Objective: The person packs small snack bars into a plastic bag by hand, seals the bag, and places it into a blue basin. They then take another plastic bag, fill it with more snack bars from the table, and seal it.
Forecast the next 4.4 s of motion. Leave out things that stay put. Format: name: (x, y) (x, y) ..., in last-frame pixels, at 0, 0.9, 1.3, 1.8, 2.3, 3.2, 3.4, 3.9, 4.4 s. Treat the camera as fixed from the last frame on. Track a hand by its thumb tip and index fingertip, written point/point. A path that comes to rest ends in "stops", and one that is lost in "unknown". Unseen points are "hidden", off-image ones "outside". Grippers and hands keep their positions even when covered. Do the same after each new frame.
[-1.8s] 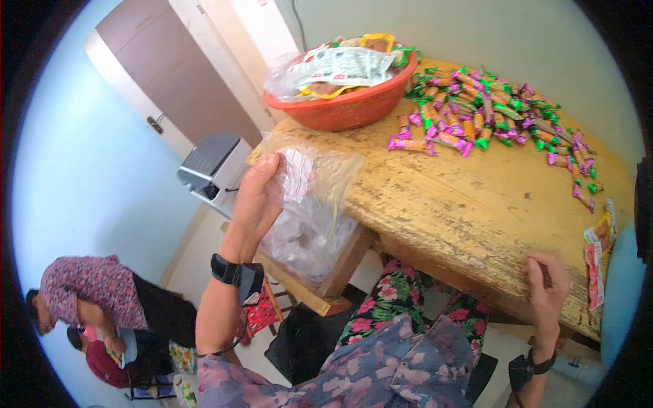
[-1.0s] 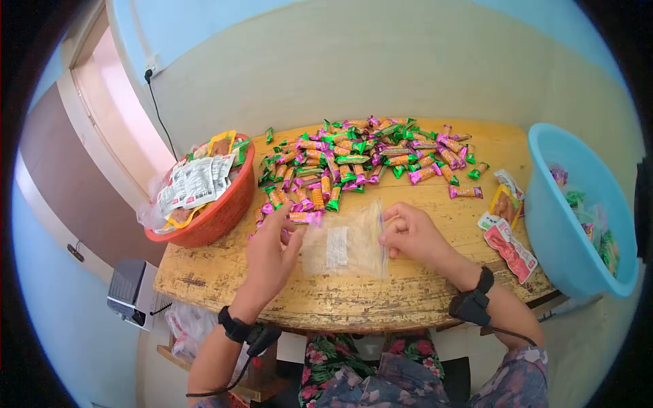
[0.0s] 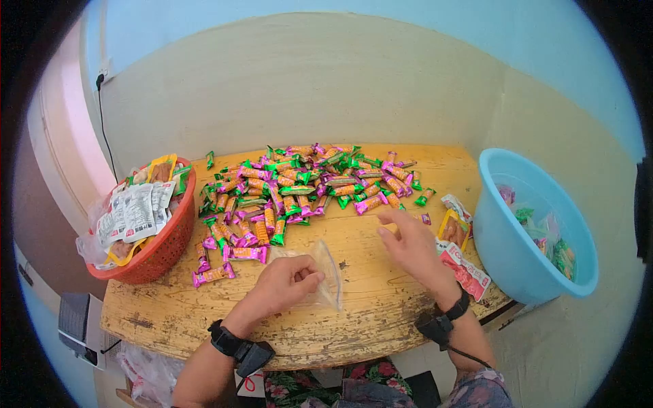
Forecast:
clear zip plastic bag: (316, 275) (317, 278) (316, 278) (313, 279) (314, 272) (323, 263) (325, 265) (327, 264) (321, 267)
purple-ended snack bar: (422, 218) (352, 255) (340, 271) (336, 277) (337, 275) (341, 291) (333, 287) hidden hidden
left hand: (321, 277)/(314, 281) (323, 273)/(318, 279) (321, 270)/(318, 278) (319, 267)/(311, 267) (326, 273)/(303, 256) (336, 284)/(336, 279) (334, 278)/(335, 272) (336, 279)/(336, 277) (334, 285)/(327, 279)
right hand: (382, 231)/(383, 215) (378, 266)/(367, 250) (372, 274)/(359, 265) (362, 280)/(357, 270) (358, 280)/(354, 270) (351, 299)/(344, 288) (349, 298)/(340, 282) (349, 306)/(332, 296) (380, 228)/(370, 216)

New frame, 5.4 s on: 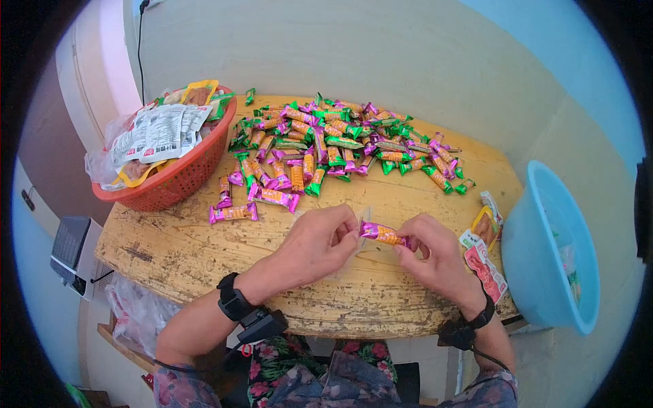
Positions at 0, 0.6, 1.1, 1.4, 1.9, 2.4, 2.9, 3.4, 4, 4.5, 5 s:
clear zip plastic bag: (349, 243) (326, 223) (321, 227) (317, 225) (315, 232) (313, 230) (353, 223) (350, 213) (328, 223) (332, 234) (356, 234)
purple-ended snack bar: hidden hidden (294, 249) (292, 247) (293, 249) (293, 249) hidden hidden (290, 246) (310, 243) (322, 252)
purple-ended snack bar: (384, 234) (386, 244) (311, 233) (305, 226) (305, 226) (303, 226) hidden hidden (301, 223) (319, 230) hidden
purple-ended snack bar: hidden hidden hidden hidden hidden (361, 171) (416, 234) (389, 239) (390, 239) (351, 229) hidden
purple-ended snack bar: hidden hidden hidden hidden hidden (343, 178) (370, 211) stops
left hand: (356, 236)/(350, 233) (367, 252)/(368, 244) (371, 262)/(371, 253) (363, 252)/(359, 247) (360, 255)/(355, 248) (359, 256)/(355, 250) (362, 241)/(355, 236) (365, 240)/(363, 233) (364, 250)/(368, 243) (371, 278)/(373, 269) (355, 248)/(350, 240)
right hand: (402, 250)/(402, 240) (386, 252)/(384, 237) (370, 257)/(369, 242) (375, 234)/(374, 229) (328, 176)/(351, 151) (364, 185)/(366, 164) (418, 244)/(423, 228) (393, 248)/(393, 229) (378, 247)/(379, 225) (377, 245)/(377, 221) (388, 227)/(395, 207)

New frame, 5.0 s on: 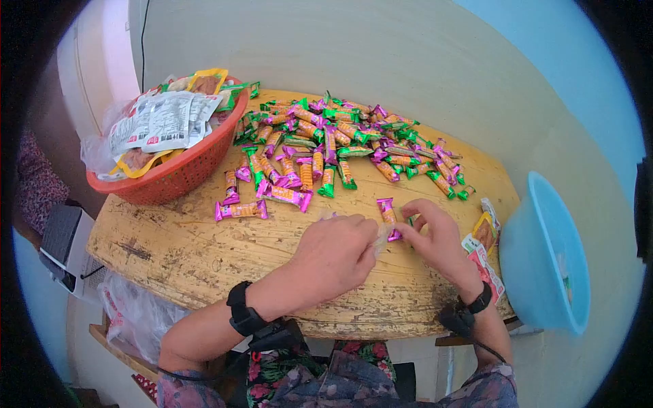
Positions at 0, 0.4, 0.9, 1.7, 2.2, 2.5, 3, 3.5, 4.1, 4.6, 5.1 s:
clear zip plastic bag: (373, 237) (361, 252) (358, 254) (364, 248) (363, 254) (365, 260) (365, 264) (367, 258) (386, 246) (399, 239) (377, 250)
purple-ended snack bar: (340, 254) (351, 262) (366, 272) (370, 262) (369, 272) (372, 279) (373, 287) (375, 289) hidden hidden (363, 291)
purple-ended snack bar: hidden hidden hidden (372, 245) (370, 256) (371, 262) (372, 269) (368, 272) hidden hidden (363, 269)
purple-ended snack bar: (389, 218) (406, 224) (429, 259) (384, 233) (383, 229) (377, 232) (371, 237) (363, 237) hidden hidden (362, 221)
left hand: (373, 250)/(367, 242) (377, 251)/(371, 246) (385, 246)/(384, 242) (359, 223)/(360, 186) (361, 236)/(367, 200) (365, 247)/(360, 239) (368, 256)/(370, 231) (359, 262)/(366, 204) (370, 281)/(391, 235) (378, 271)/(384, 248) (364, 240)/(369, 203)
right hand: (400, 230)/(407, 210) (409, 235)/(416, 223) (429, 276)/(432, 264) (399, 247)/(404, 241) (393, 245)/(396, 233) (396, 250)/(396, 247) (393, 248)/(409, 232) (392, 260)/(397, 218) (413, 240)/(414, 201) (431, 236)/(431, 214) (426, 261)/(425, 235)

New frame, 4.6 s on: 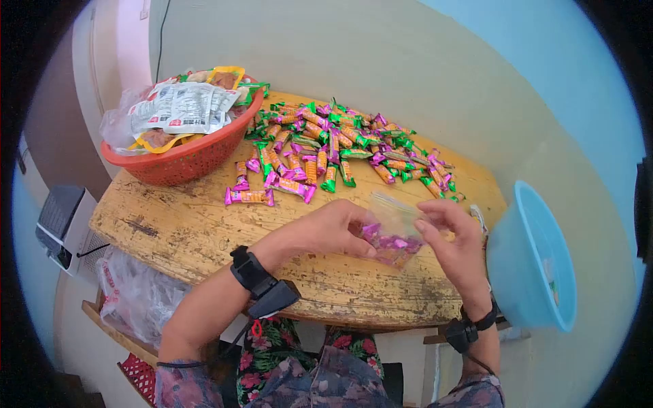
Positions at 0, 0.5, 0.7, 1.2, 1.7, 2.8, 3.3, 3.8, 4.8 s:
clear zip plastic bag: (393, 233) (373, 241) (355, 254) (355, 254) (355, 254) (355, 254) (353, 244) (350, 251) (345, 259)
purple-ended snack bar: hidden (361, 271) (350, 272) (350, 272) (350, 272) (350, 272) (350, 272) (328, 264) (322, 268)
purple-ended snack bar: hidden (361, 251) (350, 256) (350, 256) (350, 256) (350, 256) (350, 256) (345, 254) (340, 261)
purple-ended snack bar: hidden (361, 233) (350, 241) (350, 241) (350, 241) (350, 241) (350, 241) (351, 245) (351, 252)
purple-ended snack bar: hidden (361, 212) (355, 228) (355, 228) (355, 228) (355, 228) (355, 228) (361, 236) (361, 244)
purple-ended snack bar: (291, 187) (291, 187) (291, 187) (304, 190) (313, 185) (422, 274) (420, 272) (407, 298) (384, 304)
left hand: (374, 256)/(380, 237) (363, 225)/(368, 195) (355, 214)/(356, 191) (298, 173)/(305, 160) (314, 196)/(320, 181) (391, 270)/(394, 249) (404, 281)/(394, 276) (387, 284)/(385, 281) (367, 303)/(374, 293)
right hand: (422, 225)/(423, 206) (418, 248)/(417, 226) (408, 273)/(409, 255) (419, 266)/(418, 257) (423, 268)/(421, 261) (444, 290)/(448, 284) (441, 290)/(446, 286) (435, 314)/(441, 307) (403, 312)/(408, 305)

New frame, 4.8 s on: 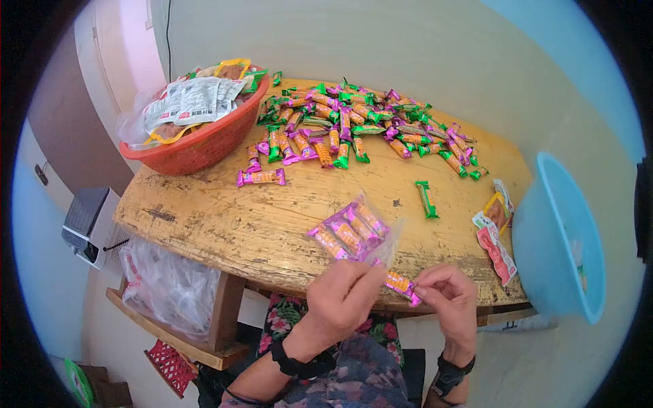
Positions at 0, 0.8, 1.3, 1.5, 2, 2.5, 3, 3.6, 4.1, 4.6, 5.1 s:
clear zip plastic bag: (355, 235) (358, 242) (347, 244) (340, 245) (346, 247) (349, 247) (371, 241) (358, 239) (356, 238) (351, 241) (352, 248)
purple-ended snack bar: (329, 243) (323, 245) (320, 255) (314, 257) (318, 261) (318, 261) hidden hidden hidden hidden hidden
purple-ended snack bar: (361, 227) (359, 232) (351, 232) (344, 232) (345, 233) (345, 233) hidden hidden hidden hidden hidden
purple-ended snack bar: (371, 218) (368, 220) (358, 220) stops
purple-ended snack bar: (398, 283) (354, 258) (341, 251) (333, 250) (336, 250) (336, 250) hidden hidden hidden hidden hidden
purple-ended snack bar: (261, 177) (261, 177) (261, 177) (261, 177) (261, 177) (266, 179) (387, 278) (420, 277) (398, 274) (363, 250) (352, 243)
left hand: (374, 279)/(380, 268) (381, 291)/(386, 280) (374, 294)/(376, 283) (374, 293)/(375, 280) (280, 209)/(280, 185) (258, 195)/(257, 171) (356, 285)/(384, 266) (375, 281)/(375, 270) (379, 281)/(384, 270) (374, 287)/(378, 265) (337, 259)/(329, 217)
right hand: (416, 292)/(420, 284) (382, 262)/(388, 248) (362, 265)/(375, 235) (353, 260)/(366, 231) (395, 257)/(400, 239) (400, 260)/(401, 242) (403, 296)/(411, 269) (434, 293)/(444, 277) (406, 284)/(416, 265) (382, 263)/(390, 254) (375, 253)/(378, 237)

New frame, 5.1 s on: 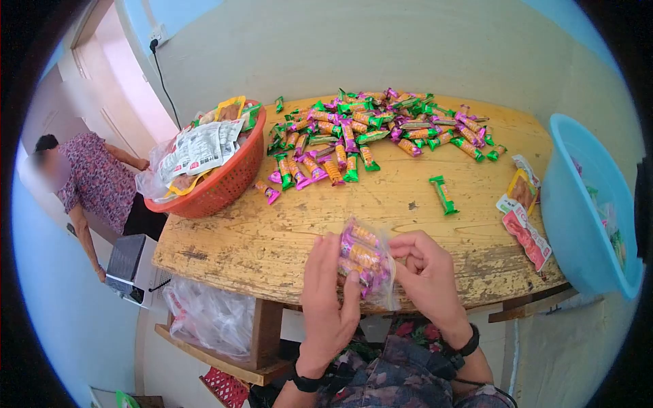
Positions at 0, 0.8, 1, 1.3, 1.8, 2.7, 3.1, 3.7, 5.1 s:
purple-ended snack bar: (267, 191) (267, 191) (267, 191) (271, 192) (272, 195) (441, 280) (437, 273) (397, 258) hidden
left hand: (351, 275)/(335, 237) (333, 269)/(318, 225) (279, 230)/(277, 195) (259, 202)/(267, 181) (263, 205)/(260, 195) (412, 313)/(397, 273) (399, 279)/(396, 273) (402, 281)/(408, 261) (376, 291)/(350, 222)
right hand: (390, 263)/(391, 246) (410, 258)/(413, 236) (413, 258)/(416, 238) (413, 257)/(414, 238) (416, 253)/(417, 240) (457, 300)/(471, 280) (451, 293)/(464, 273) (418, 275)/(426, 258) (390, 246)/(392, 227)

